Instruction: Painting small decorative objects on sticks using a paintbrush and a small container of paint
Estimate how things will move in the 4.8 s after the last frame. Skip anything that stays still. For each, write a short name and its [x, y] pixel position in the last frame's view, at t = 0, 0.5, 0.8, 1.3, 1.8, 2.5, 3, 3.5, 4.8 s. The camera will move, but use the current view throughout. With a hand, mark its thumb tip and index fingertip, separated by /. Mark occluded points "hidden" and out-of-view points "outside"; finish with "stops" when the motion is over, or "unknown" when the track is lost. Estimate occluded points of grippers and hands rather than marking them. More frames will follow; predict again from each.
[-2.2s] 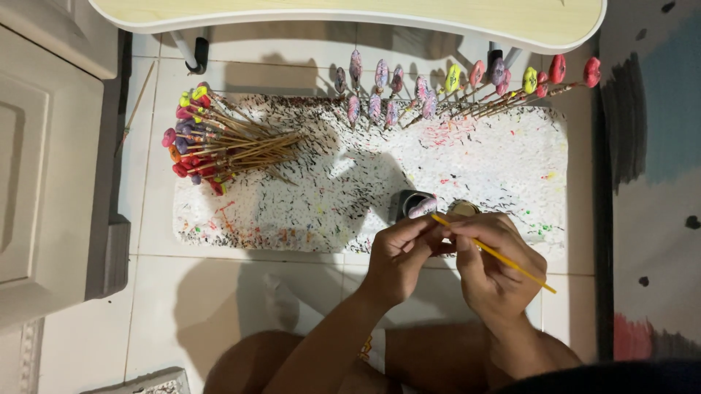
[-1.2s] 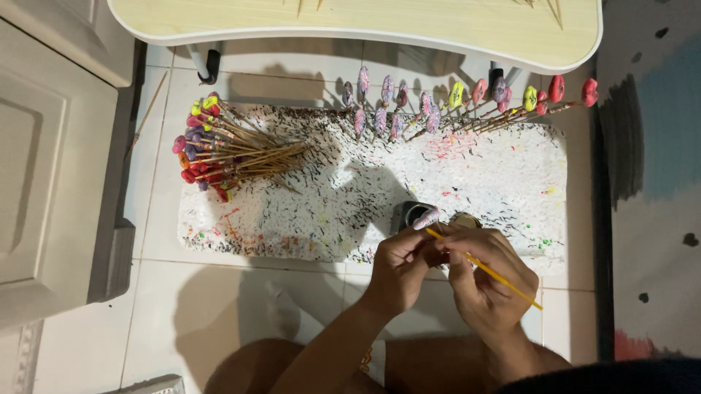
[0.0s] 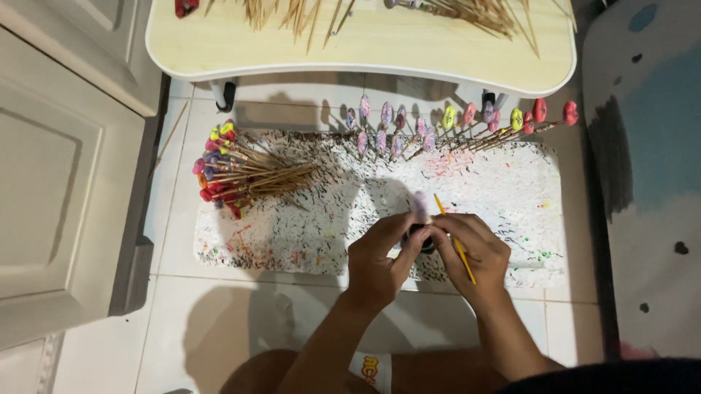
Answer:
yellow paintbrush: [456, 240] [454, 225] [435, 218] [451, 203] [434, 180] hidden hidden hidden [438, 179]
lilac ornament on a stick: [421, 207] [439, 192] [427, 200] [358, 140] [340, 133] [343, 129] [348, 130] stops
left hand: [426, 234]/[424, 216] [418, 210]/[418, 195] [419, 208]/[419, 201] [348, 175]/[352, 167] [336, 151]/[340, 144] [339, 147]/[343, 138] [343, 148]/[344, 140] [344, 145]/[344, 139] [357, 168]/[349, 170]
right hand: [432, 228]/[432, 224] [437, 203]/[434, 201] [421, 209]/[418, 209] [433, 195]/[435, 184] [442, 188]/[429, 180] [436, 187]/[426, 182] [435, 189]/[425, 183] [435, 190]/[423, 185] [445, 197]/[435, 185]

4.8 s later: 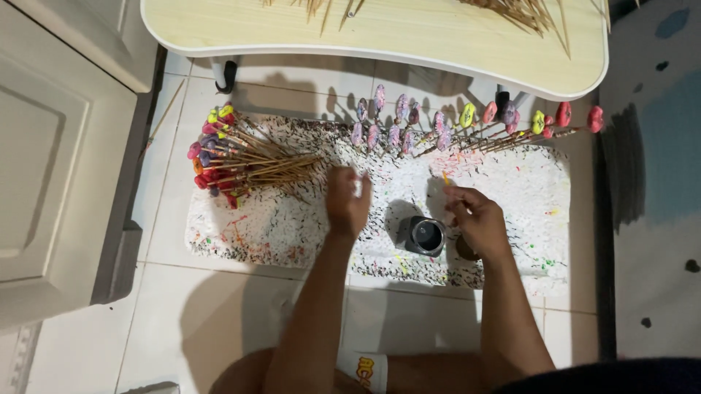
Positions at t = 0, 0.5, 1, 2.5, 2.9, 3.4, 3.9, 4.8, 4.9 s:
yellow paintbrush: [448, 186] [442, 198] [443, 198] [431, 248] [433, 244] [412, 226] [379, 221] hidden hidden
left hand: [365, 172]/[357, 174] [392, 198]/[388, 199] [392, 196]/[386, 194] [425, 244]/[413, 246] [425, 235]/[418, 240] [377, 208]/[379, 210] [392, 227]/[389, 215] [384, 249]/[374, 226] [384, 249]/[374, 226]
right hand: [455, 205]/[444, 193] [450, 209]/[447, 201] [452, 211]/[446, 206] [441, 258]/[439, 250] [435, 253]/[437, 245] [426, 271]/[432, 226] [418, 260]/[430, 221] [417, 250]/[434, 212] [418, 250]/[432, 216]

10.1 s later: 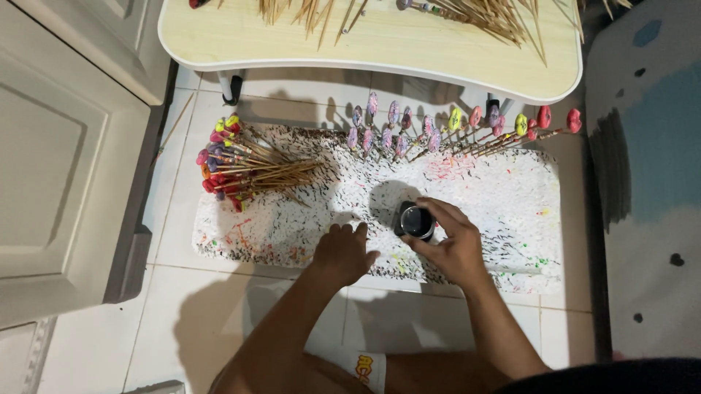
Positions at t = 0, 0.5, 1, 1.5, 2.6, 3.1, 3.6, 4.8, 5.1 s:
yellow paintbrush: hidden hidden hidden hidden [457, 219] [483, 214] [465, 203] [426, 216] [430, 214]
left hand: [372, 252]/[360, 229] [364, 210]/[364, 211] [373, 208]/[373, 210] [375, 206]/[379, 208] [408, 227]/[409, 226] [388, 244]/[378, 225] [382, 252]/[367, 223] [379, 258]/[363, 232] [378, 259]/[363, 231]
right hand: [405, 238]/[416, 206] [406, 238]/[414, 206] [402, 242]/[410, 207] [402, 239]/[406, 204] [448, 219]/[433, 219] [481, 195]/[461, 220] [452, 196]/[434, 202] [397, 244]/[403, 203] [403, 242]/[407, 200]

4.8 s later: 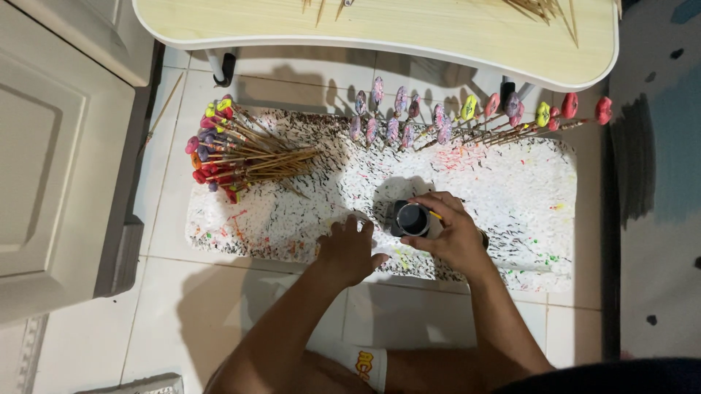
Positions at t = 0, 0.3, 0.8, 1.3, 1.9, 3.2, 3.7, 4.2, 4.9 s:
yellow paintbrush: [434, 214] [438, 213] [475, 225] [462, 231] [466, 223] [464, 213] [462, 211] [470, 212] [484, 202]
left hand: [382, 255]/[366, 227] [380, 257]/[366, 227] [406, 233]/[407, 220] [412, 237]/[410, 231] [414, 227]/[415, 223] [375, 256]/[365, 207] [376, 253]/[366, 206] [381, 242]/[369, 202] [384, 203]/[377, 213]
right hand: [402, 244]/[410, 200] [408, 242]/[413, 198] [482, 209]/[446, 220] [447, 227]/[439, 235] [463, 216]/[448, 223] [445, 206]/[430, 202] [451, 208]/[434, 202] [455, 208]/[440, 198] [488, 200]/[468, 195]

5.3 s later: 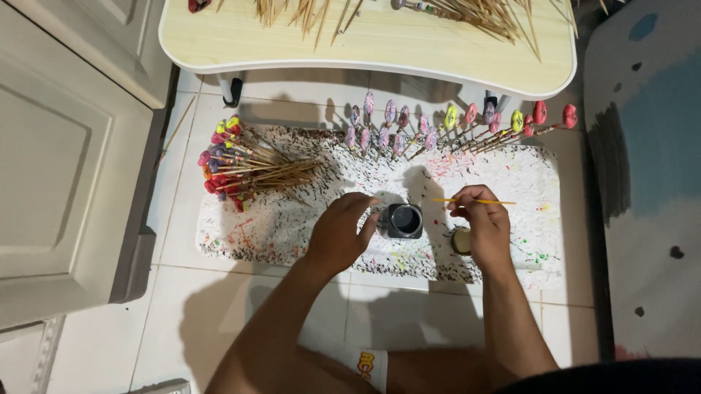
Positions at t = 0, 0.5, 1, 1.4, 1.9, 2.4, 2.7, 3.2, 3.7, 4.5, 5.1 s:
yellow paintbrush: [473, 201] [488, 200] [483, 204] [479, 205] [461, 214] [435, 225] [433, 225] [438, 224] [433, 227] [420, 242] [396, 265]
red ornament on a stick: hidden hidden hidden hidden hidden hidden hidden hidden [200, 171] [199, 199] [267, 262]
left hand: [373, 217]/[377, 201] [339, 212]/[332, 189] [201, 156]/[186, 164] [191, 163]/[175, 158] [212, 167]/[193, 153] [193, 167]/[196, 157] [189, 167]/[186, 155] [205, 165]/[187, 155] [208, 165]/[184, 161] [227, 198]/[232, 189] [252, 249]/[270, 254]
right hand: [466, 199]/[456, 199] [477, 191]/[467, 197] [471, 194]/[463, 201] [467, 197]/[460, 202] [447, 205]/[440, 212] [423, 211]/[414, 216] [421, 217]/[414, 219] [421, 213]/[414, 219] [419, 216]/[410, 220] [406, 234]/[389, 226] [373, 259]/[363, 260]

